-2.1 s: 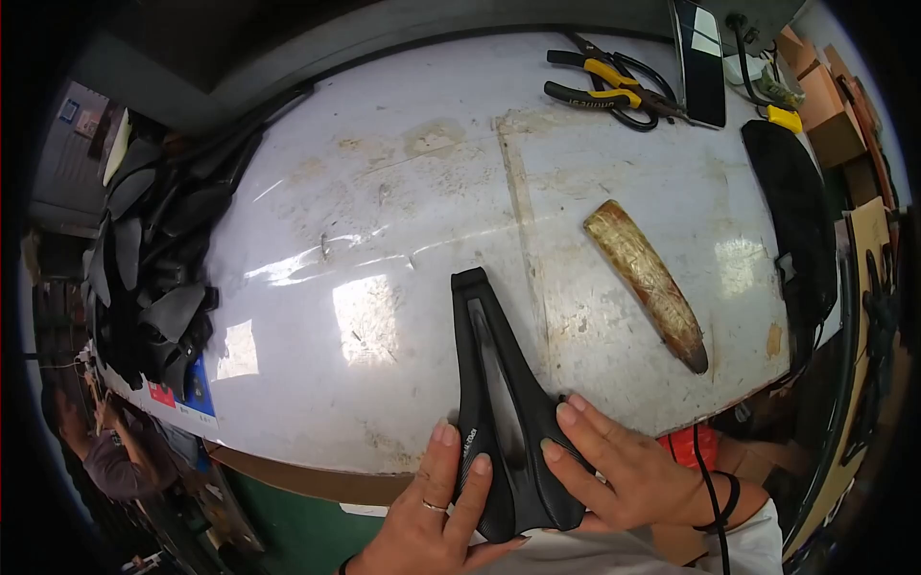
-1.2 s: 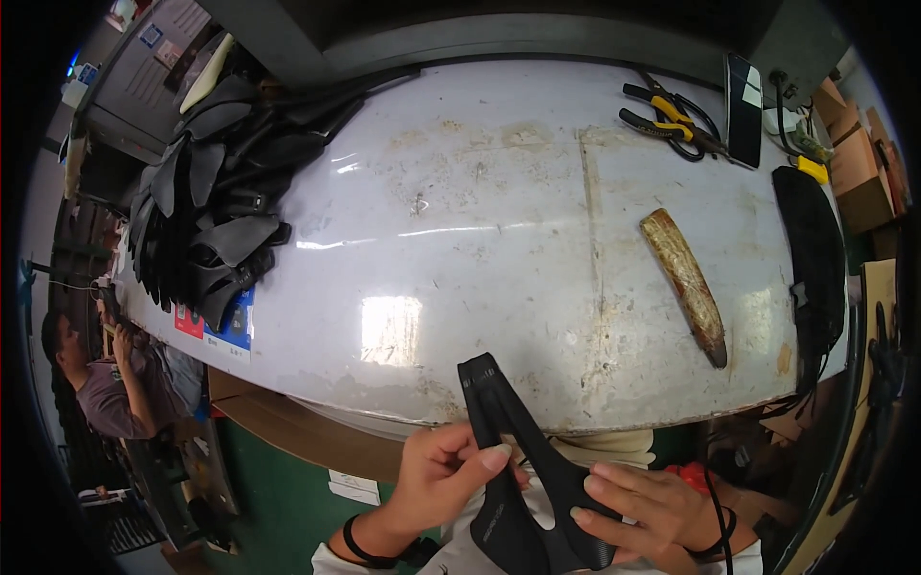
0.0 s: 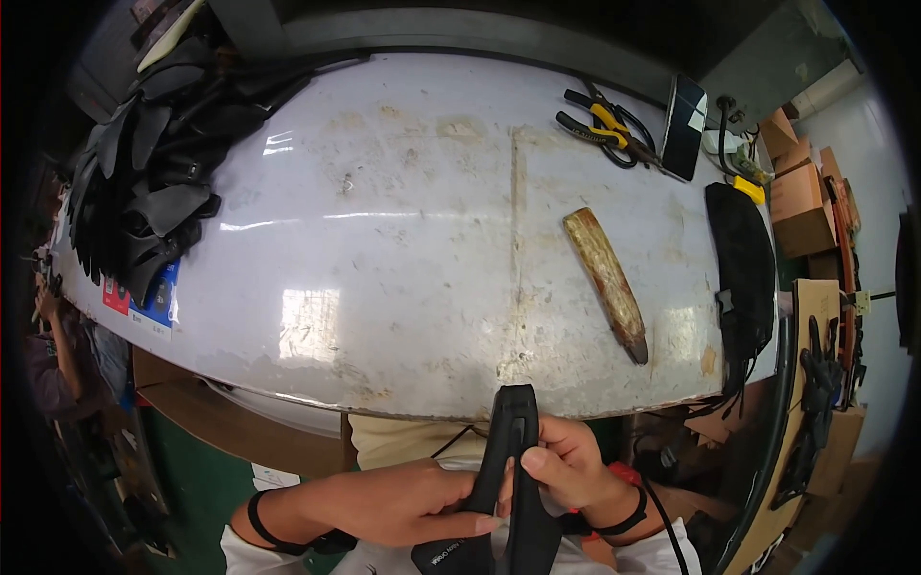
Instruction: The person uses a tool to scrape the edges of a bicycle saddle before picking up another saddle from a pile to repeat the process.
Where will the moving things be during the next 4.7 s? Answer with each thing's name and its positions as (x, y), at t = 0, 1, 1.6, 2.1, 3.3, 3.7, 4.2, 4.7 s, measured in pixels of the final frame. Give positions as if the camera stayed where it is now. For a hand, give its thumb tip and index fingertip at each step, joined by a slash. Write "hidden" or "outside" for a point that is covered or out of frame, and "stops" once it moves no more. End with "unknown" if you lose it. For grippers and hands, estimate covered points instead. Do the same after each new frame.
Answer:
black bicycle saddle: (504, 496) (504, 405) (492, 476) (485, 494) (489, 477) (501, 468) (512, 452) (520, 450)
tape-wrapped scraper knife: (607, 283) (607, 283) (607, 283) (607, 283) (550, 457) (568, 463) (572, 471) (593, 465)
left hand: (497, 524)/(496, 515) (432, 410)/(437, 365) (497, 474)/(487, 366) (495, 473)/(477, 428) (526, 432)/(542, 410) (526, 433)/(531, 412) (518, 432)/(530, 409) (511, 432)/(528, 409)
right hand: (532, 454)/(510, 456) (521, 444)/(513, 421) (532, 439)/(549, 357) (517, 448)/(511, 431) (530, 529)/(551, 511) (554, 530)/(570, 515) (577, 554)/(576, 520) (621, 531)/(607, 503)

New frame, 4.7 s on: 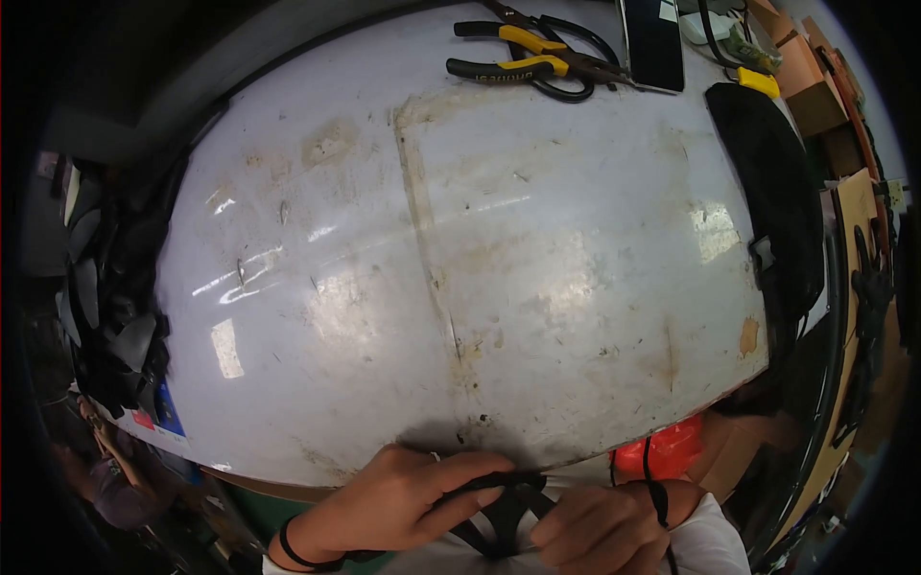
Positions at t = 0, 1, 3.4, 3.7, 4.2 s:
black bicycle saddle: (501, 515) (493, 512) (514, 535) (523, 518) (443, 514)
tape-wrapped scraper knife: (583, 532) (689, 529) outside outside outside
left hand: (490, 496)/(509, 466) (476, 499)/(484, 468) (495, 573)/(498, 556) (487, 566)/(485, 552) (441, 565)/(425, 535)
right hand: outside (664, 559)/(641, 535) outside outside outside

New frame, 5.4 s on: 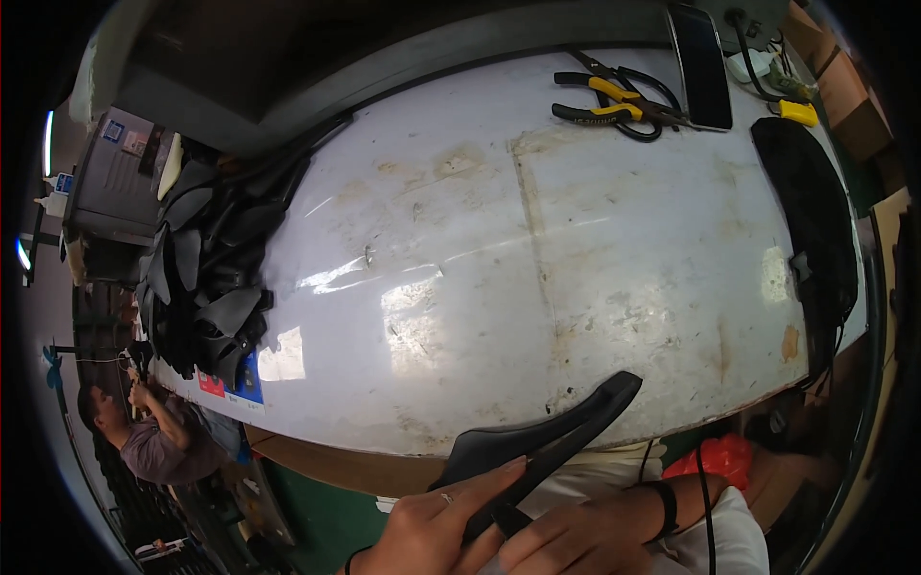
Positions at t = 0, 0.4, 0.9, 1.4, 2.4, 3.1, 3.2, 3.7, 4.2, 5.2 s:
black bicycle saddle: (530, 451) (535, 449) (532, 445) (556, 438) (486, 499) (458, 490) (466, 496) (463, 497) (468, 478) (571, 475)
tape-wrapped scraper knife: (540, 546) (542, 537) (618, 505) (653, 500) (661, 546) (611, 550) (618, 559) (607, 552) (646, 533) (559, 501)
left hand: (497, 523)/(520, 463) (493, 515)/(512, 466) (491, 480)/(494, 433) (561, 448)/(532, 436) (510, 517)/(448, 488) (447, 521)/(398, 490) (443, 525)/(403, 495) (441, 528)/(412, 504) (379, 477)/(391, 455) (564, 477)/(568, 437)
right hand: outside outside (588, 536)/(594, 533) (613, 519)/(613, 504) (567, 522)/(562, 491) (532, 525)/(580, 488) (535, 528)/(578, 496) (530, 532)/(582, 501) (558, 513)/(597, 466) outside/(537, 570)

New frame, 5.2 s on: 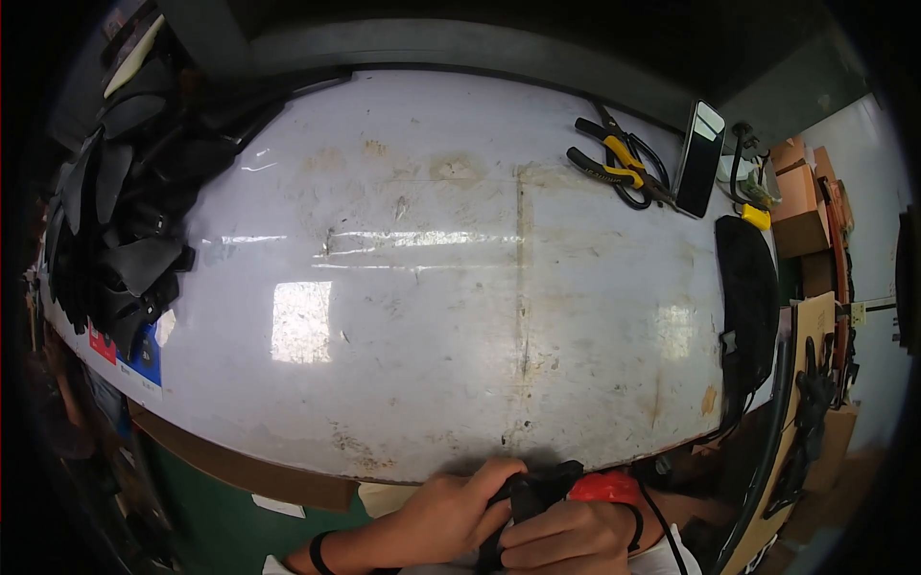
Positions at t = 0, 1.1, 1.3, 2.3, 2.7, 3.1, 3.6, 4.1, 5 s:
black bicycle saddle: (521, 503) (521, 505) (513, 500) (535, 504) (540, 513) (538, 517) (547, 515) stops
tape-wrapped scraper knife: (544, 532) (556, 551) (568, 534) (585, 541) (595, 558) (581, 557) (567, 574) (546, 574) outside
left hand: (511, 505)/(521, 467) (503, 502)/(510, 477) (499, 497)/(504, 471) (529, 512)/(495, 499) (532, 521)/(493, 520) (532, 533)/(487, 527) (531, 538)/(491, 528) (524, 542)/(498, 528) (540, 547)/(493, 533)

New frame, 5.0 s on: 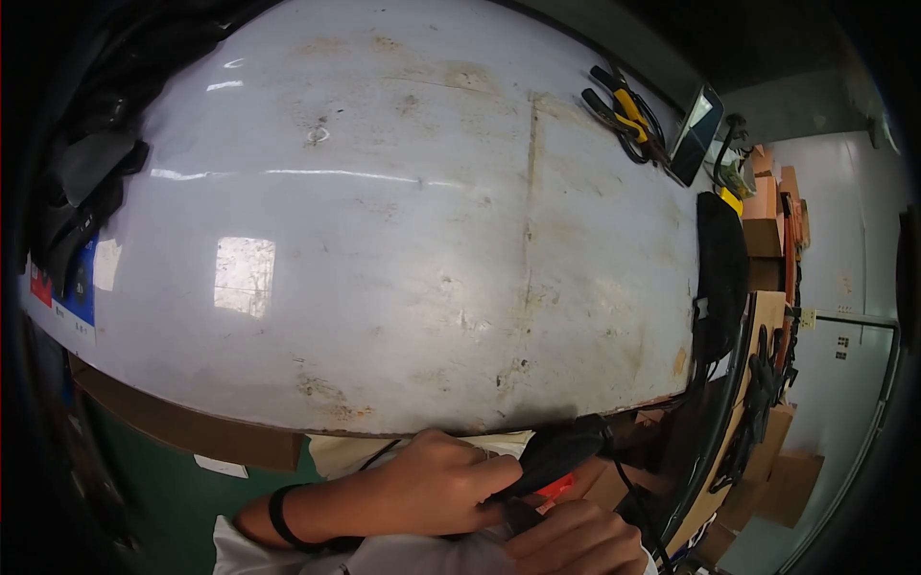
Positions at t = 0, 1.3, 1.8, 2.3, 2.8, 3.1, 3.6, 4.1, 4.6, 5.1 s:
black bicycle saddle: (535, 469) (541, 467) (554, 454) (562, 454) (539, 456) (545, 449) (543, 458) (540, 457) (545, 462) (511, 497)
tape-wrapped scraper knife: (547, 540) (650, 485) (647, 495) (651, 485) (587, 550) (608, 547) (625, 538) (622, 531) (620, 538) (600, 544)
left hand: (530, 503)/(479, 491) (523, 528)/(527, 462) (560, 515)/(559, 463) (565, 509)/(570, 441) (520, 504)/(538, 443) (528, 504)/(537, 441) (549, 501)/(525, 466) (543, 503)/(538, 444) (544, 506)/(534, 445) (433, 566)/(488, 502)
right hand: outside (568, 518)/(593, 448) (566, 514)/(589, 460) (576, 506)/(614, 444) outside outside outside outside outside outside

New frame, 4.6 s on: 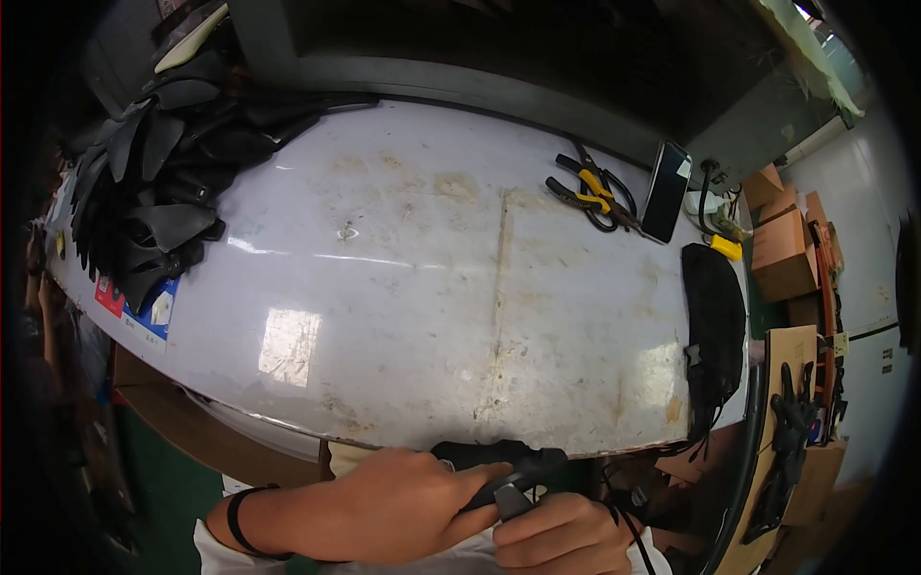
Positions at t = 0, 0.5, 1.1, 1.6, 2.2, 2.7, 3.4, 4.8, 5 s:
black bicycle saddle: (497, 474) (456, 490) (496, 481) (512, 455) (526, 437) (531, 446) (465, 505) (464, 484) (458, 480)
tape-wrapped scraper knife: (540, 535) (525, 540) (514, 553) (494, 566) (572, 567) (562, 544) (666, 477) (489, 508) (481, 504)
left hand: (490, 509)/(493, 462) (392, 544)/(430, 483) (439, 560)/(456, 513) (464, 537)/(475, 479) (466, 542)/(498, 450) (472, 539)/(499, 462) (429, 527)/(447, 481) (482, 488)/(494, 460) (491, 478)/(491, 461)
right hand: outside outside outside outside outside outside (699, 508)/(679, 469) outside/(508, 572) outside/(491, 573)

